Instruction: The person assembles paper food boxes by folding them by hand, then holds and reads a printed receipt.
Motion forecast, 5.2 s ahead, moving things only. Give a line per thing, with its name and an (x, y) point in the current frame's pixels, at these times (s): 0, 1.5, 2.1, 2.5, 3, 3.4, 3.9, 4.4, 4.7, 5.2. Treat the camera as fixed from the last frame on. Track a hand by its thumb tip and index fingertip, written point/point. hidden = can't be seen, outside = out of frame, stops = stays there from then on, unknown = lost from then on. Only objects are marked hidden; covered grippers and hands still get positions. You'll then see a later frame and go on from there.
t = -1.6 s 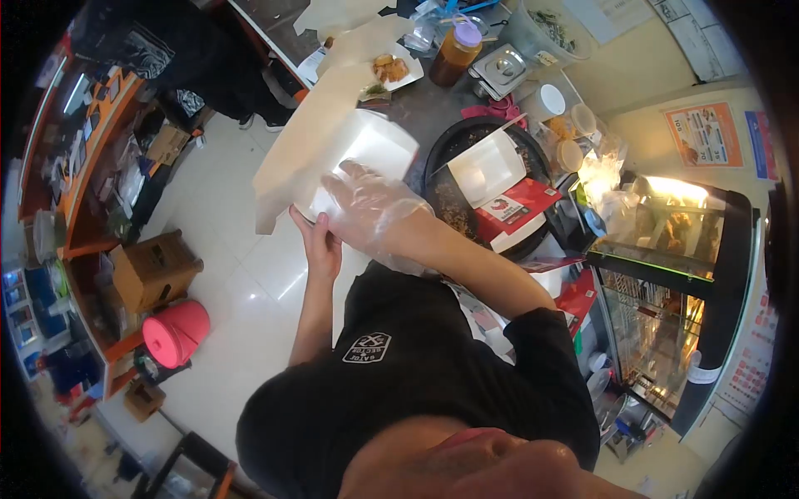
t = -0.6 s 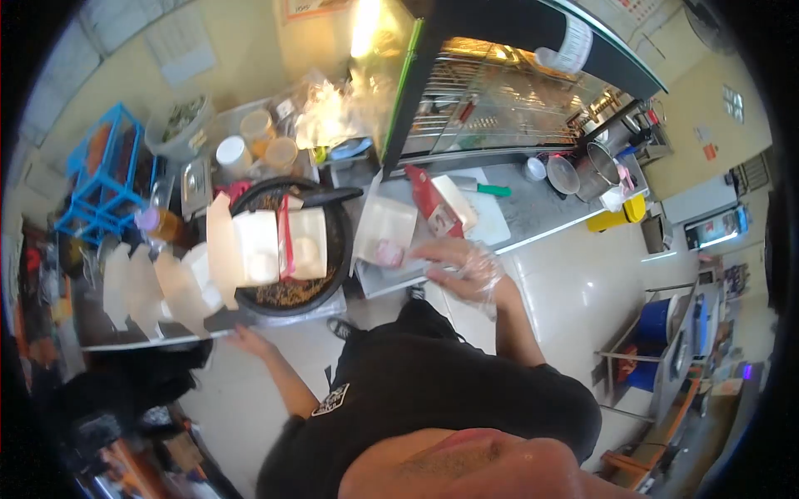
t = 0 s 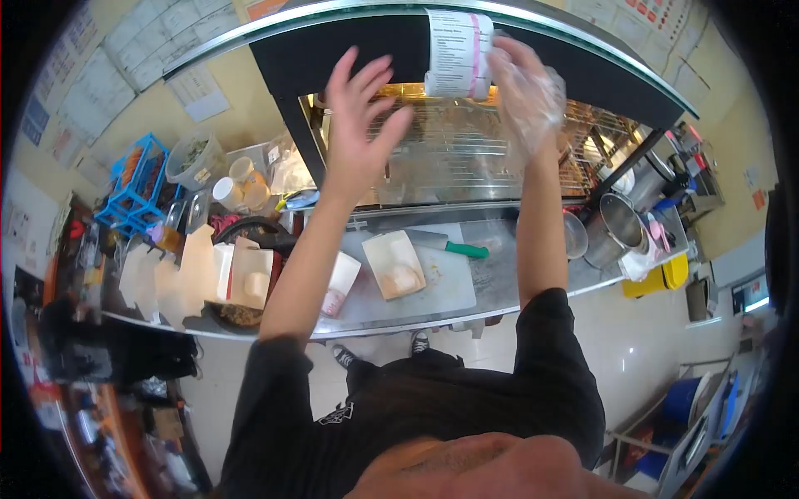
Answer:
long printed receipt with pink stripe: (458, 55) (478, 203) (464, 203) (472, 205) (496, 188) (490, 180) (485, 177) (486, 179) (484, 182) (482, 186)
left hand: (400, 116)/(356, 62) (469, 296)/(476, 291) (461, 295)/(470, 291) (467, 298)/(472, 288) (485, 290)/(490, 282) (481, 287)/(487, 279) (478, 277)/(483, 272) (475, 281)/(482, 274) (472, 284)/(479, 278) (469, 289)/(476, 284)
right hand: (491, 60)/(497, 49) (506, 81)/(500, 59) (490, 68)/(479, 55) (496, 74)/(493, 60) (529, 68)/(539, 30) (511, 64)/(506, 40) (512, 46)/(507, 21) (517, 50)/(508, 24) (513, 54)/(505, 25) (510, 58)/(503, 27)

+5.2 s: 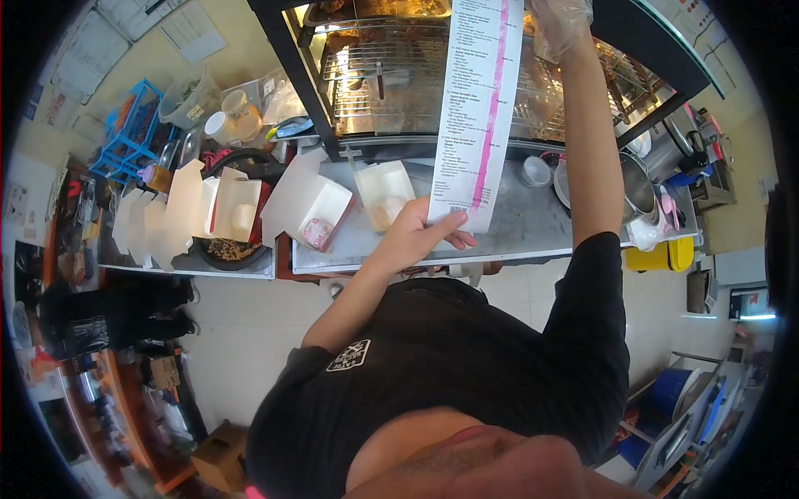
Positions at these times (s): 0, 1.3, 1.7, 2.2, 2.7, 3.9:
long printed receipt with pink stripe: (481, 95) (486, 93) (496, 73) (490, 82) (491, 69) (494, 79)
sliding glass door of food warmer: (395, 80) (395, 80) (395, 80) (395, 80) (395, 80) (421, 80)
left hand: (463, 215)/(472, 212) (465, 217)/(474, 212) (473, 195)/(481, 186) (469, 190)/(484, 187) (467, 158)/(479, 158) (462, 191)/(482, 191)
right hand: outside outside outside outside outside (389, 109)/(379, 95)

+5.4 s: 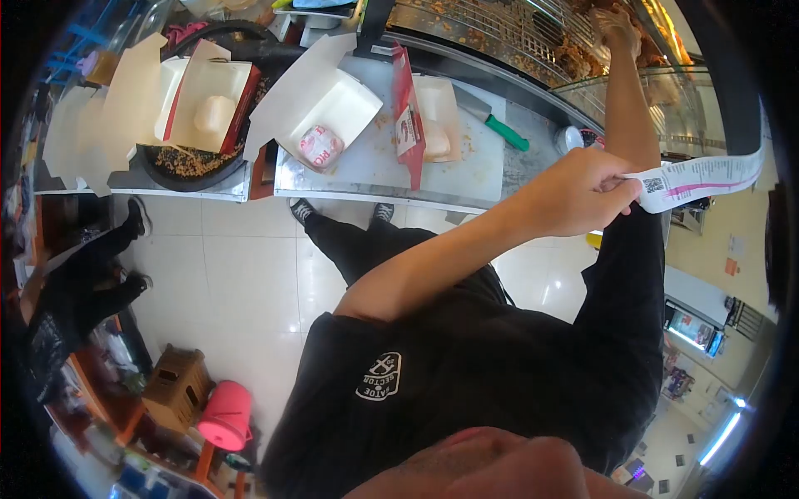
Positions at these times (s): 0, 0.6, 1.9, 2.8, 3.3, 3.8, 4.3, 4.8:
long printed receipt with pink stripe: (712, 175) (728, 183) (708, 182) (685, 159) (675, 100) (683, 136) (705, 151) (716, 148)
left hand: (636, 191)/(642, 191) (643, 203)/(650, 203) (636, 203)/(641, 209) (622, 174)/(634, 169) (606, 127)/(617, 120) (618, 157)/(625, 153) (629, 178)/(630, 186) (631, 170)/(632, 179)
right hand: outside outside (502, 143)/(505, 115) outside outside outside outside outside

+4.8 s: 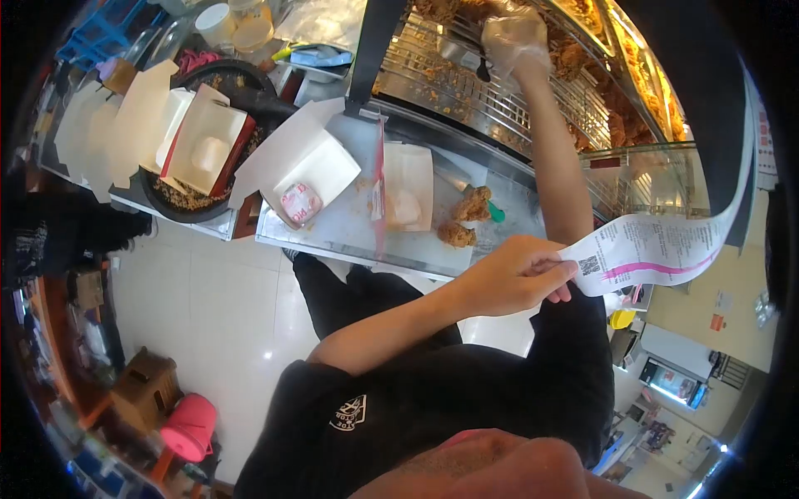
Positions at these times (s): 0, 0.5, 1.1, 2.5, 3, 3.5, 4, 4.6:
long printed receipt with pink stripe: (680, 245) (644, 221) (657, 240) (671, 251) (671, 247) (668, 257) (661, 264) (659, 267)
left hand: (574, 271)/(579, 276) (568, 244)/(580, 246) (576, 262)/(586, 263) (576, 267)/(584, 274) (570, 262)/(582, 265) (571, 273)/(581, 277) (572, 280)/(582, 284) (570, 283)/(582, 284)
right hand: (495, 19)/(495, 1) outside outside (560, 18)/(571, 8) (556, 10)/(568, 0) (558, 43)/(568, 31) (529, 62)/(541, 38) (517, 34)/(533, 18)

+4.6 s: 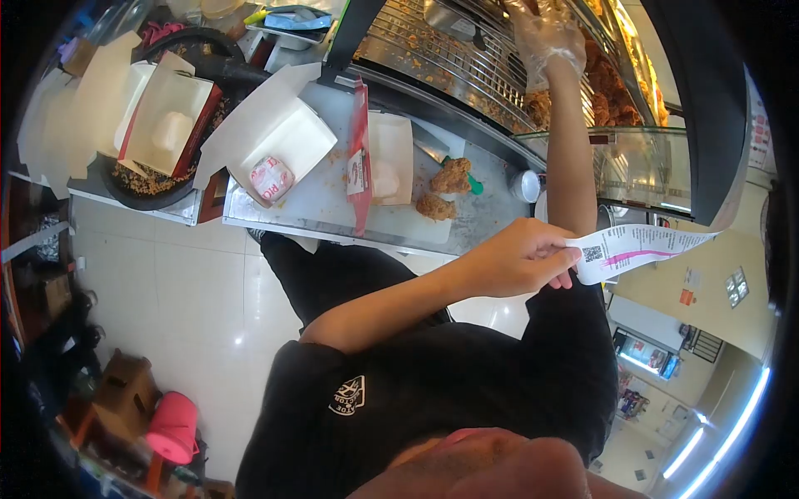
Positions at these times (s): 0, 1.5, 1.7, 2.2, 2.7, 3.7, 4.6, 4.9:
long printed receipt with pink stripe: (662, 246) (675, 252) (665, 267) (668, 269) (669, 276) (674, 278) (678, 277) (677, 270)
large fried chicken piece: (538, 107) (538, 107) (538, 107) (538, 107) (538, 107) (522, 96) (532, 91) (536, 108)
left hand: (577, 258)/(585, 260) (590, 262)/(595, 264) (588, 266)/(594, 266) (592, 278)/(602, 275) (596, 280)/(605, 278) (593, 303)/(594, 315) (597, 303)/(597, 313) (595, 298)/(598, 309)
right hand: (519, 7)/outside outside outside (541, 103)/(555, 87) outside (523, 81)/(532, 85) (528, 77)/(525, 77) (553, 100)/(538, 84)

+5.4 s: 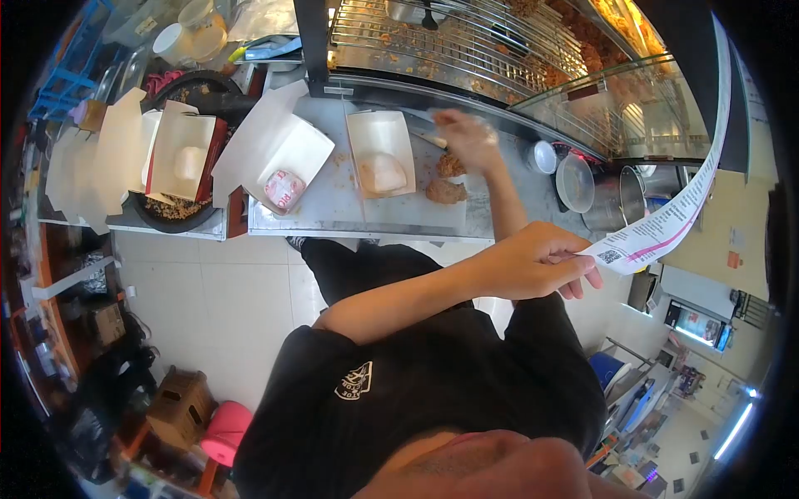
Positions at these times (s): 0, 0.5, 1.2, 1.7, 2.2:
long printed receipt with pink stripe: (687, 207) (698, 199) (696, 181) (681, 169) (684, 164)
large fried chicken piece: (449, 125) (424, 141) (411, 149) stops
left hand: (589, 262)/(601, 271) (583, 249)/(594, 265) (571, 236)/(584, 253) (551, 215)/(568, 231) (555, 224)/(573, 237)
right hand: (444, 130)/(435, 118) (423, 146)/(426, 133) outside outside outside

